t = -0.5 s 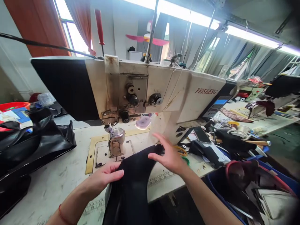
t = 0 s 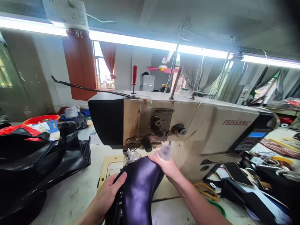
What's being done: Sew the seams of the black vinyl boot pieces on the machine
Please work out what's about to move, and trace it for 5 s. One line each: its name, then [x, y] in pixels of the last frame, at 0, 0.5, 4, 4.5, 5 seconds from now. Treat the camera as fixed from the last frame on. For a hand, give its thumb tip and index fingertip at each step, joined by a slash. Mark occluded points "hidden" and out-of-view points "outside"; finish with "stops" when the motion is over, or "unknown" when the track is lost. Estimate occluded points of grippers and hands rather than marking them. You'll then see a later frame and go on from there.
black vinyl boot upper: [138, 191] [131, 181] [130, 170] [131, 169] [133, 167]
left hand: [127, 170]/[132, 180] [125, 152]/[129, 156] unknown
right hand: [147, 151]/[150, 154] [146, 188]/[131, 161] [142, 160]/[140, 164] unknown

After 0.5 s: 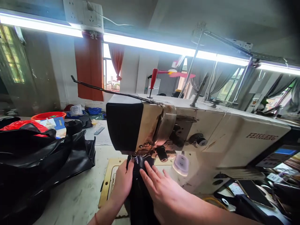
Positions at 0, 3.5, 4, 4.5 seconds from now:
black vinyl boot upper: [140, 194] [138, 180] [140, 179] [143, 178]
right hand: [157, 204]/[139, 170] [151, 170]/[149, 174] unknown

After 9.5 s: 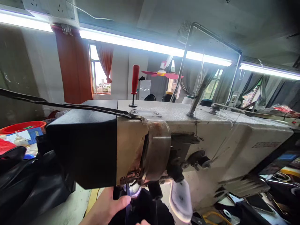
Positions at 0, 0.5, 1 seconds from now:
left hand: [132, 195]/[136, 183] [133, 209]/[135, 187] [132, 198]/[132, 185]

